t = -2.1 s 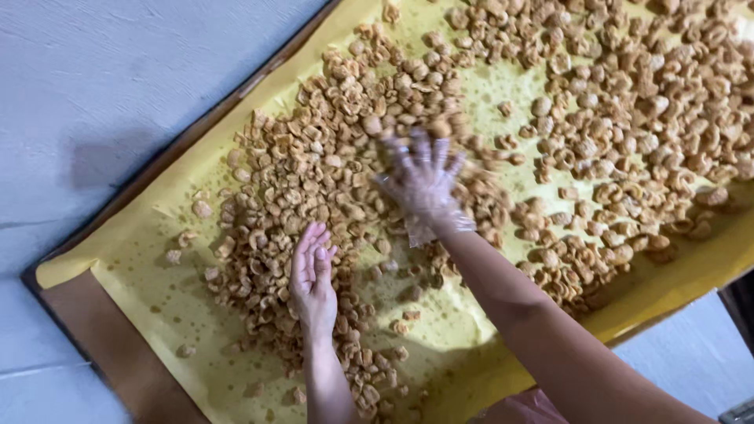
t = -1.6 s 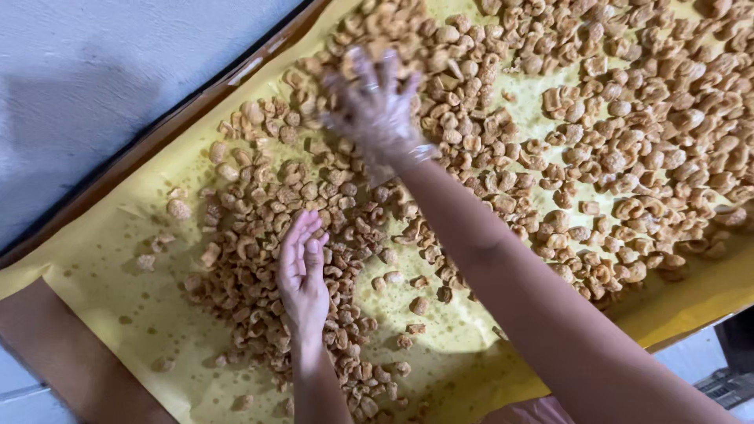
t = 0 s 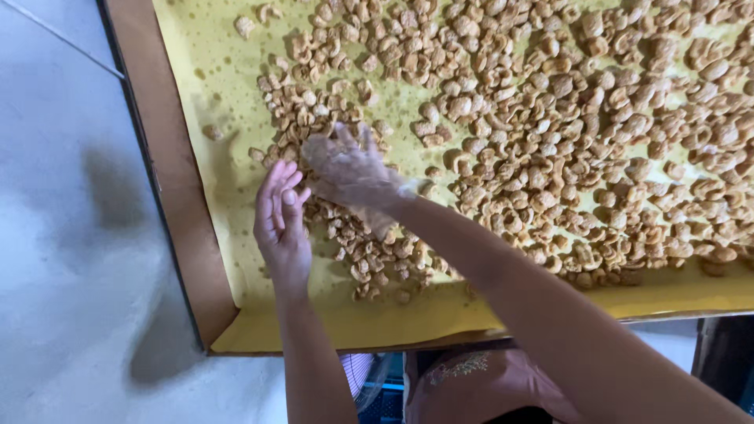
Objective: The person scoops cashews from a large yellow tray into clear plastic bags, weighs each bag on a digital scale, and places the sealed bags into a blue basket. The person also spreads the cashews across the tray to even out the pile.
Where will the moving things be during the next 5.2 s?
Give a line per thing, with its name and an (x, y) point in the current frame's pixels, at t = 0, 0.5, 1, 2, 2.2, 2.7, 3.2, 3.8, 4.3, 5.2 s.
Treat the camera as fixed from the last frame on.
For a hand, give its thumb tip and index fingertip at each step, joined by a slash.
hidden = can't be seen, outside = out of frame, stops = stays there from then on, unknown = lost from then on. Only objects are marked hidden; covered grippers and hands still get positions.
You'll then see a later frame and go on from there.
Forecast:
heap of pale golden cashews: (353, 188) (346, 210) (360, 189) (353, 194) (398, 216) (394, 200) (394, 200) hidden hidden hidden
left hand: (289, 193)/(279, 164) (275, 220)/(266, 193) (294, 229)/(284, 205) (398, 171)/(395, 148) (429, 186)/(426, 162) (532, 176)/(530, 178) outside outside outside outside
right hand: (314, 196)/(306, 153) (338, 238)/(336, 184) (321, 70)/(316, 26) (403, 274)/(392, 242) (498, 237)/(476, 212) (585, 261)/(609, 236) (689, 418)/(718, 402) outside outside outside

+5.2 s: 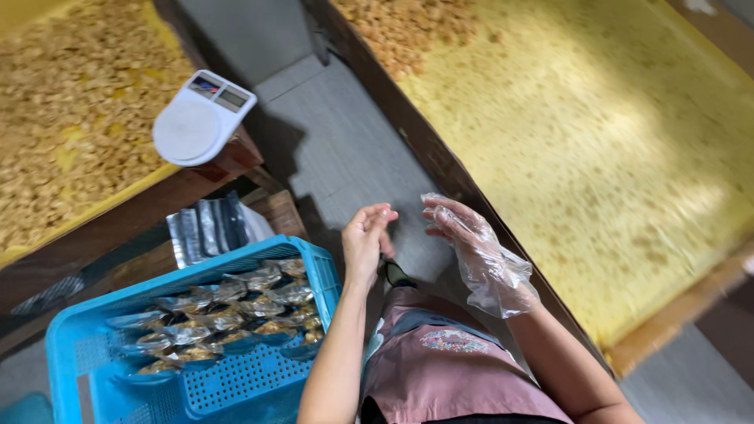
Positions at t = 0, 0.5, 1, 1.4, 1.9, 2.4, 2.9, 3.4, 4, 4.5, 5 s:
clear plastic stand-up pouch: hidden hidden (255, 243) (203, 177) outside outside outside outside outside outside outside
left hand: (377, 213)/(381, 211) (253, 220)/(263, 213) (247, 252)/(253, 248) (220, 182)/(223, 182) outside outside outside outside outside outside outside
right hand: (441, 213)/(427, 201) (343, 107)/(337, 113) (270, 30)/(265, 39) (279, 4)/(275, 13) outside outside outside outside outside outside outside

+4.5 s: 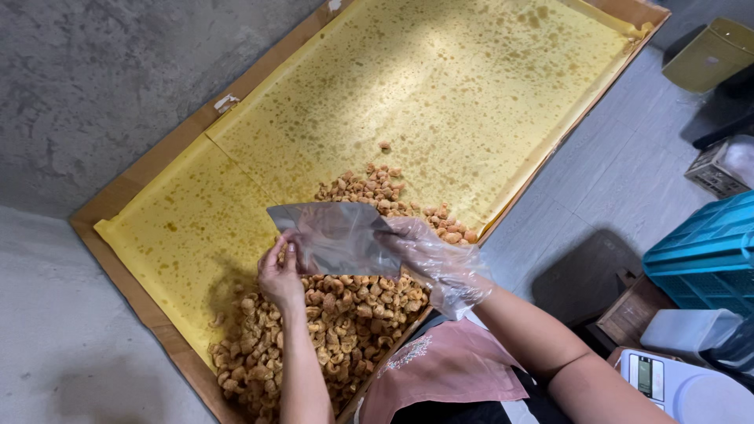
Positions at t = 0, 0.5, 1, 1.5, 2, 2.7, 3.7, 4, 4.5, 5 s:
clear plastic stand-up pouch: (336, 239) (344, 233) (373, 216) (388, 191) (334, 225) (347, 239) (388, 222) (381, 237) (361, 225) (354, 242)
left hand: (290, 248)/(283, 240) (298, 238)/(301, 237) (304, 239)/(311, 235) (370, 199)/(382, 183) (316, 246)/(314, 214) (345, 255)/(330, 228) (402, 236)/(371, 211) (382, 253)/(361, 219) (356, 259)/(336, 230) (353, 268)/(328, 237)
right hand: (377, 240)/(376, 247) (393, 235)/(392, 244) (414, 206)/(405, 205) (417, 165)/(395, 175) (435, 215)/(444, 228) (415, 198)/(399, 209) (398, 198)/(391, 197) (411, 136)/(411, 138) (361, 173)/(364, 180) (386, 196)/(377, 211)

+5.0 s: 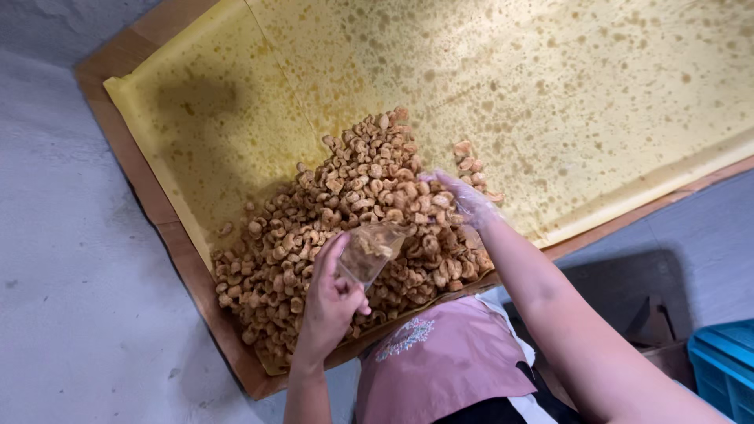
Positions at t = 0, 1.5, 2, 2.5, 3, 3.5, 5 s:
clear plastic stand-up pouch: (372, 251) (442, 195) (430, 210) (398, 243) (404, 262) (446, 225) (437, 214)
left hand: (360, 286)/(344, 233) (437, 211)/(426, 171) (417, 220)/(414, 181) (381, 266)/(378, 222) (388, 286)/(385, 231) (440, 244)/(431, 199) (424, 236)/(422, 191)
right hand: (436, 170)/(420, 176) (521, 160)/(496, 157) (515, 156)/(513, 151) (470, 162)/(468, 163) (457, 177)/(447, 182) (486, 203)/(472, 175) (482, 216)/(480, 188)

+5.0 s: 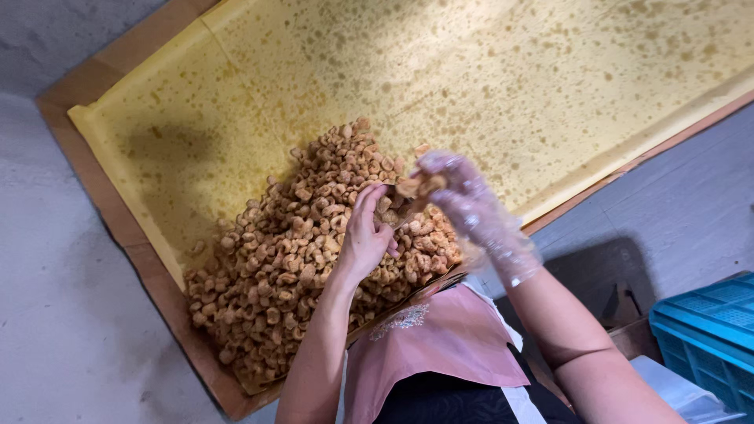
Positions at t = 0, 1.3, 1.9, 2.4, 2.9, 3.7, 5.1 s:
clear plastic stand-up pouch: (397, 207) (409, 241) outside outside outside stops
left hand: (387, 228)/(381, 187) (393, 252)/(411, 216) outside outside outside outside (695, 409)/(729, 422)
right hand: (431, 199)/(427, 174) (469, 252)/(475, 233) outside outside outside outside outside

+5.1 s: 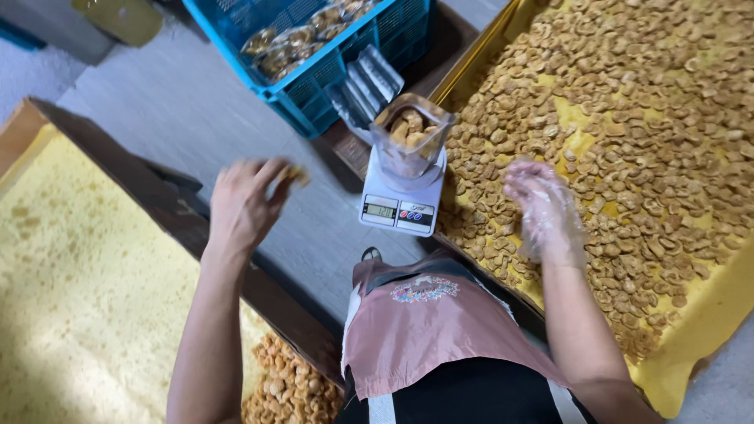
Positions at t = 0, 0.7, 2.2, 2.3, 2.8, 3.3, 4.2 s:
clear plastic stand-up pouch: (411, 138) (411, 138) (401, 125) (401, 126) (403, 129) (396, 138) (389, 252)
left hand: (282, 194)/(277, 174) (319, 200)/(299, 164) (367, 120)/(368, 96) (367, 109)/(372, 97) (393, 91)/(386, 81) (399, 109)/(418, 96) (381, 206)/(392, 193)
right hand: (518, 178)/(519, 172) (483, 168)/(482, 159) (455, 166)/(433, 155) (456, 164)/(436, 154) (457, 163)/(437, 154) (440, 173)/(419, 165) (410, 205)/(393, 186)

